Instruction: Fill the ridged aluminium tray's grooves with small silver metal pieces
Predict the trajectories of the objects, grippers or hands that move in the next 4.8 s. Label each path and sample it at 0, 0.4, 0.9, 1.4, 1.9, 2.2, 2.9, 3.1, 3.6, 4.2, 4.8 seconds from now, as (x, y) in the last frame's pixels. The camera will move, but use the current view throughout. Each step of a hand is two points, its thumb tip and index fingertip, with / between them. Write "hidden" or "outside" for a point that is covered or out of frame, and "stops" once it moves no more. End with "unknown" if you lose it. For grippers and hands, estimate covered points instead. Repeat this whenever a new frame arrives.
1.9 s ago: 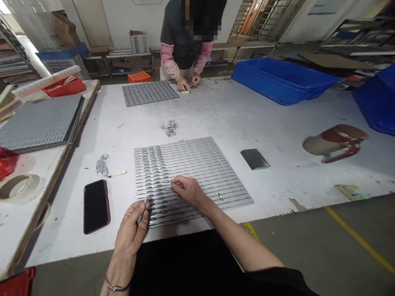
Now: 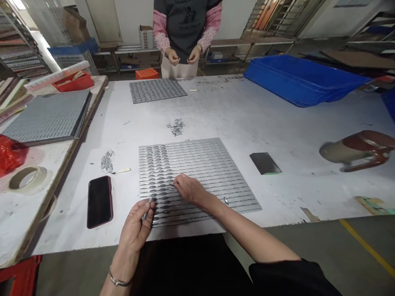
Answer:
small bunch of silver metal pieces: (146, 215) (145, 213) (147, 214) (145, 214) (146, 209) (150, 211) (146, 214) (147, 217) (164, 221) (149, 222) (151, 220)
left hand: (150, 205)/(146, 203) (150, 203)/(146, 201) (152, 203)/(146, 202) (150, 203)/(145, 202) (151, 202)/(147, 199) (153, 202)/(150, 198) (151, 202)/(147, 203) (151, 203)/(148, 207) (171, 209)/(167, 215) (153, 205)/(150, 212) (154, 205)/(155, 209)
right hand: (176, 183)/(176, 186) (176, 181)/(179, 188) (173, 190)/(175, 193) (175, 186)/(182, 192) (171, 187)/(169, 191) (201, 185)/(200, 188) (178, 191)/(181, 196) (172, 190)/(176, 196) (178, 212)/(175, 208) (176, 195)/(176, 195) (176, 188)/(177, 190)

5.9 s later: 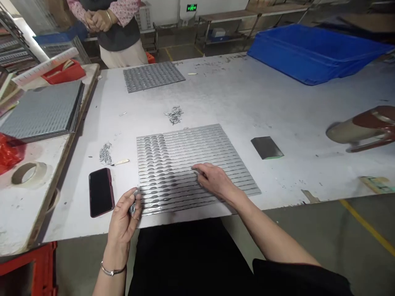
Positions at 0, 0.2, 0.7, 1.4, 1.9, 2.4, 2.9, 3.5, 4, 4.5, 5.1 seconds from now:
small bunch of silver metal pieces: (133, 206) (135, 208) (142, 206) (143, 206) (150, 205) (134, 206) (142, 206) (154, 208) (150, 214) (153, 206) (137, 184)
leaf-shaped silver metal piece: (225, 186) (225, 186) (225, 186) (225, 186) (225, 186) (225, 186) (225, 186) (225, 186) (225, 186) (224, 180) (176, 145)
left hand: (137, 197)/(135, 191) (140, 196)/(138, 192) (147, 195)/(145, 192) (148, 193)/(147, 191) (153, 192)/(151, 189) (137, 196)/(135, 193) (146, 195)/(144, 192) (165, 202)/(161, 203) (157, 202)/(156, 200) (159, 198)/(156, 193) (142, 172)/(139, 170)
right hand: (200, 176)/(193, 174) (189, 186)/(187, 186) (180, 189)/(175, 191) (185, 185)/(181, 185) (201, 182)/(196, 180) (188, 196)/(184, 199) (179, 192)/(179, 197) (179, 199)/(178, 197) (182, 197)/(181, 202) (221, 183)/(221, 184) (179, 146)/(174, 145)

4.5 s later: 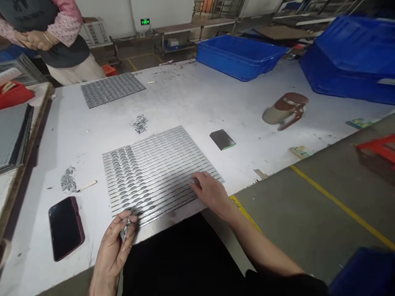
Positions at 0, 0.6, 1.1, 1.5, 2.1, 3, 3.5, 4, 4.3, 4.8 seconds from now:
small bunch of silver metal pieces: (125, 229) (106, 210) (106, 181) (115, 169) (117, 167) (113, 173) (119, 172) (120, 169) (119, 172) (128, 175)
leaf-shaped silver metal piece: (194, 181) (143, 156) (131, 147) hidden hidden hidden hidden hidden hidden hidden
left hand: (130, 219)/(129, 213) (109, 195)/(108, 193) (111, 170)/(110, 171) (121, 158)/(119, 160) (121, 160)/(119, 157) (117, 163)/(115, 163) (125, 160)/(123, 162) (121, 162)/(122, 159) (118, 160)/(123, 161) (126, 154)/(135, 164)
right hand: (191, 184)/(192, 185) (147, 158)/(143, 158) (135, 148)/(133, 151) (134, 147)/(133, 146) (139, 147)/(138, 147) (138, 149)/(136, 152) (129, 155)/(131, 158) (140, 152)/(139, 153) (141, 151)/(139, 152) (131, 173)/(130, 174)

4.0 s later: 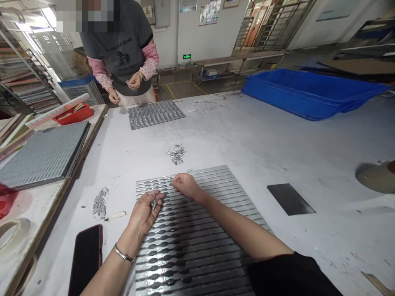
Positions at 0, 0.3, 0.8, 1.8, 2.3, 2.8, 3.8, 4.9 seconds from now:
small bunch of silver metal pieces: (154, 204) (152, 207) (164, 219) (161, 215) (158, 211) (162, 221) (166, 219) (155, 224)
left hand: (156, 194)/(157, 192) (153, 192)/(158, 194) (166, 192)/(173, 204) (170, 207)/(167, 204) (162, 203)/(161, 200) (172, 209)/(170, 206) (164, 206)/(168, 206) (156, 207)/(163, 211)
right hand: (175, 184)/(174, 186) (176, 184)/(174, 184) (168, 217)/(167, 218) (174, 198)/(174, 199) (179, 192)/(180, 197) (177, 202)/(176, 203) (175, 209)/(171, 208) (176, 196)/(178, 200)

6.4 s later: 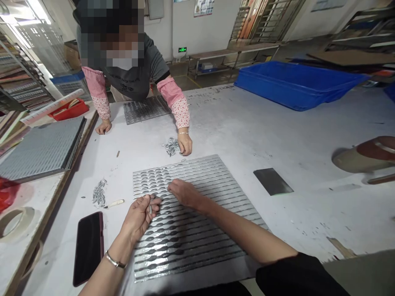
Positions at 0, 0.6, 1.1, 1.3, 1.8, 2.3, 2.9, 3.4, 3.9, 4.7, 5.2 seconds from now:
small bunch of silver metal pieces: (150, 208) (166, 208) (149, 201) (152, 203) (174, 220) (142, 210) hidden hidden hidden hidden hidden
large handful of silver metal pieces: (171, 146) (171, 146) (171, 146) (171, 146) (171, 146) (171, 146) (171, 146) (171, 142) (171, 138) (191, 232) (162, 253)
left hand: (151, 196)/(152, 198) (172, 204)/(168, 207) (150, 199)/(149, 194) (155, 200)/(153, 198) (179, 211)/(171, 217) (145, 202)/(143, 208) (132, 201)/(135, 211) (122, 203)/(128, 212) (141, 177)/(143, 181) (192, 214)/(195, 218) (166, 233)/(168, 239)
right hand: (172, 190)/(172, 194) (174, 203)/(175, 205) (177, 192)/(178, 196) (177, 192)/(176, 194) (180, 215)/(180, 218) (176, 196)/(175, 195) (153, 158)/(157, 150) (162, 143)/(165, 142) (163, 134)/(166, 136) (200, 234)/(195, 236) (177, 202)/(178, 201)

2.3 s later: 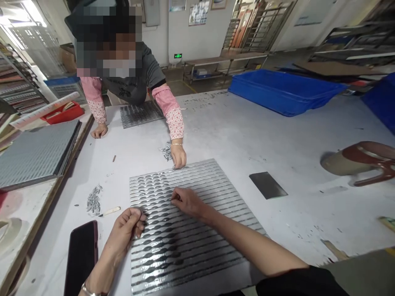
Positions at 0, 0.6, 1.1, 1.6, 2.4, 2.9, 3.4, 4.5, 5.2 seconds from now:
large handful of silver metal pieces: (167, 152) (167, 152) (168, 148) (169, 143) (190, 240) (161, 264) (157, 258) (169, 263) (161, 264)
left hand: (142, 210)/(140, 216) (129, 210)/(132, 219) (118, 212)/(125, 221) (138, 183)/(140, 188) (191, 221)/(194, 225) (164, 242)/(167, 249) (157, 239)/(160, 246) (175, 246)/(171, 256) (165, 245)/(170, 240)
right hand: (174, 202)/(173, 201) (150, 163)/(154, 154) (159, 148)/(162, 146) (160, 139)/(163, 141) (199, 243)/(194, 245) (175, 209)/(176, 208) (175, 205)/(175, 207) (178, 237)/(177, 238) (178, 209)/(177, 212)

